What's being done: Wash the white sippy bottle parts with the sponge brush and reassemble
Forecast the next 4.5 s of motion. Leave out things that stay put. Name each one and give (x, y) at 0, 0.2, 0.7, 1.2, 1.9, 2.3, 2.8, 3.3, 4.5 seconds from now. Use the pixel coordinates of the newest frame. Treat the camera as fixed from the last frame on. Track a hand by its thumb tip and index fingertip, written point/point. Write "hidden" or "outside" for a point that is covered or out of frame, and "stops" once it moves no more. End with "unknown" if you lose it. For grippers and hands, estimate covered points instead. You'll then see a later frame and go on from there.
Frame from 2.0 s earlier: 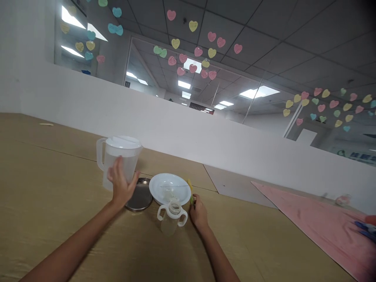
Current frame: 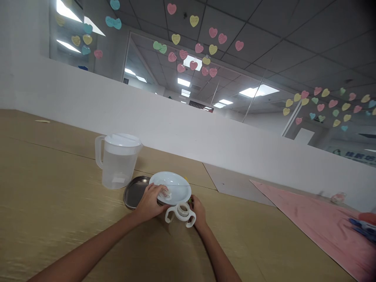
yellow sponge brush with green handle: (188, 180) (188, 180) (209, 176) (175, 182) (169, 182) (173, 181) (169, 186) (165, 191) (182, 177)
clear nipple with straw: (165, 192) (166, 190) (156, 181) (162, 189) (161, 190) (160, 185) (156, 181) (151, 175) (143, 182)
left hand: (170, 204)/(167, 193) (168, 200)/(167, 188) (159, 182)/(160, 184) (161, 185)/(161, 191) (161, 187)/(160, 194) (158, 183)/(161, 187) (157, 182)/(159, 182) (155, 178)/(152, 178) (167, 187)/(168, 184)
right hand: (191, 204)/(187, 199) (193, 204)/(190, 197) (208, 197)/(208, 192) (193, 195)/(190, 199) (187, 197)/(186, 199) (189, 196)/(188, 198) (187, 197)/(187, 197) (185, 198)/(186, 200) (198, 193)/(195, 194)

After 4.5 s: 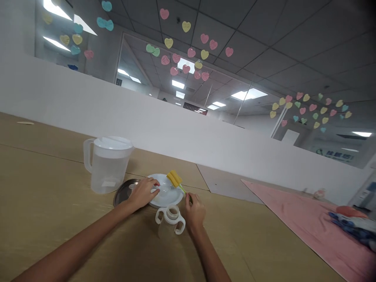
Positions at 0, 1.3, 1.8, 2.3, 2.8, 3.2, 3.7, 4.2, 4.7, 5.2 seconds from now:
yellow sponge brush with green handle: (175, 179) (167, 187) (159, 192) (180, 176) (186, 182) (192, 187) (196, 176) (190, 178) (186, 179) (170, 187)
clear dome bottle cap: hidden (150, 191) (149, 190) (133, 184) (132, 185) stops
left hand: (159, 189)/(160, 186) (155, 192)/(152, 182) (153, 197)/(157, 186) (134, 185)/(136, 172) (129, 189)/(132, 178) (143, 184)/(145, 178) (153, 192)/(157, 194) (158, 196)/(160, 200) (161, 196)/(162, 200) (156, 188)/(159, 187)
right hand: (190, 194)/(187, 195) (186, 199)/(184, 200) (178, 202)/(177, 199) (191, 195)/(190, 192) unknown

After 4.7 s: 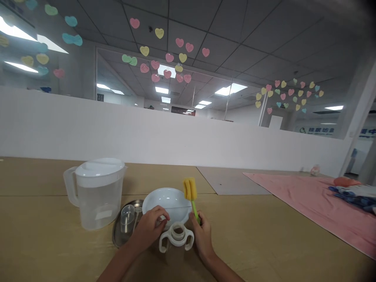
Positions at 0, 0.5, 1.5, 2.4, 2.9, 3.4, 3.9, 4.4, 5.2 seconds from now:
yellow sponge brush with green handle: (190, 190) (175, 202) (179, 197) (176, 199) (175, 204) (174, 201) (174, 201) (174, 202) (178, 197)
clear sippy bottle with white handles: (176, 239) (176, 239) (176, 239) (176, 239) (176, 239) (176, 239) (176, 239) (176, 239) (182, 244)
white screw collar ring: (159, 213) (159, 213) (159, 213) (159, 215) (160, 204) (135, 209) hidden hidden (123, 234)
left hand: (167, 217)/(169, 221) (159, 210)/(162, 208) (134, 217)/(139, 212) (161, 220)/(161, 226) (156, 218)/(164, 212) (136, 209)/(139, 203) (135, 219)/(138, 207) (130, 218)/(137, 207) (192, 255)/(184, 221)
right hand: (192, 213)/(192, 220) (190, 215)/(193, 228) (193, 212)/(193, 224) (192, 213)/(192, 225) (189, 215)/(190, 228) (190, 215)/(189, 225) stops

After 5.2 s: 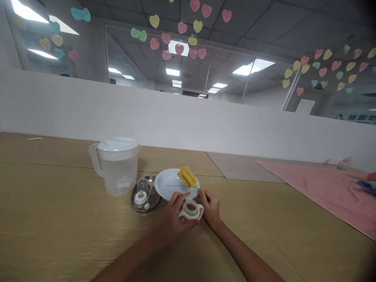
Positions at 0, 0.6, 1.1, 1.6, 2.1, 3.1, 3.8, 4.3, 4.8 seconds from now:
yellow sponge brush with green handle: (187, 176) (188, 182) (175, 189) (179, 187) (196, 176) stops
clear sippy bottle with white handles: (190, 215) (169, 196) (156, 182) (158, 179) (189, 224) (184, 216) stops
clear nipple with straw: (151, 184) (151, 184) (151, 184) (151, 184) (151, 184) hidden hidden (151, 173) (168, 187)
thin wire straw brush: (176, 186) (176, 186) (176, 186) (176, 186) (176, 186) (176, 186) (184, 186) stops
left hand: (199, 222)/(192, 196) (182, 194)/(173, 178) (168, 190)/(177, 181) (165, 184)/(176, 178) (194, 235)/(201, 213) (149, 186)/(155, 186) (148, 192)/(151, 189) (145, 179)/(149, 174) (166, 188)/(171, 185)
right hand: (201, 190)/(199, 200) (206, 195)/(200, 190) (195, 197)/(191, 193) (200, 192)/(199, 191) (207, 190)/(205, 195) (201, 189)/(197, 184) (201, 190)/(197, 188) (201, 189)/(198, 188) (195, 186)/(192, 185)

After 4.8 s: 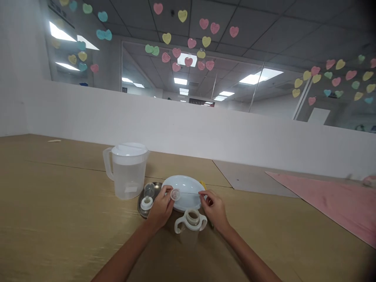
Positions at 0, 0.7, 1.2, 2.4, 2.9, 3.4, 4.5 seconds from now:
thin wire straw brush: (189, 193) (194, 175) (191, 181) (187, 182) (185, 180) hidden hidden
left hand: (173, 195)/(178, 192) (177, 198)/(178, 203) (177, 199)/(179, 204) (177, 198)/(179, 204) (178, 197)/(180, 202) (177, 198)/(180, 203) (179, 196)/(181, 200)
right hand: (202, 195)/(198, 193) (200, 167)/(195, 176) (189, 176)/(186, 185) (188, 178)/(186, 188) (190, 174)/(188, 183) (175, 193)/(183, 203) (176, 195)/(183, 204)

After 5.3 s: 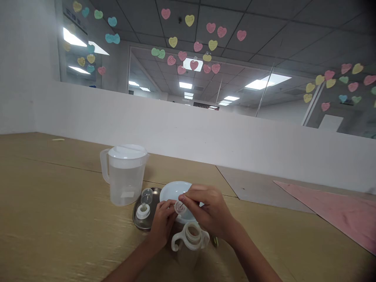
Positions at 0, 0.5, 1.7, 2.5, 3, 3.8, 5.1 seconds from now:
clear nipple with straw: (180, 207) (180, 207) (179, 200) (185, 208) (188, 176) (180, 203) (190, 222)
thin wire straw brush: hidden (192, 178) hidden (178, 203) (187, 199) (176, 210) (176, 210)
left hand: (179, 209)/(183, 215) (179, 209)/(183, 214) (179, 206)/(183, 210) (175, 202)/(173, 204) (178, 207)/(182, 203) (159, 194)/(162, 196) (157, 195)/(161, 192)
right hand: (183, 195)/(189, 214) (211, 167)/(207, 173) (180, 211)/(177, 207) (189, 212)/(186, 214) (188, 179)/(188, 186) (183, 209)/(184, 216) (198, 239)/(187, 223)

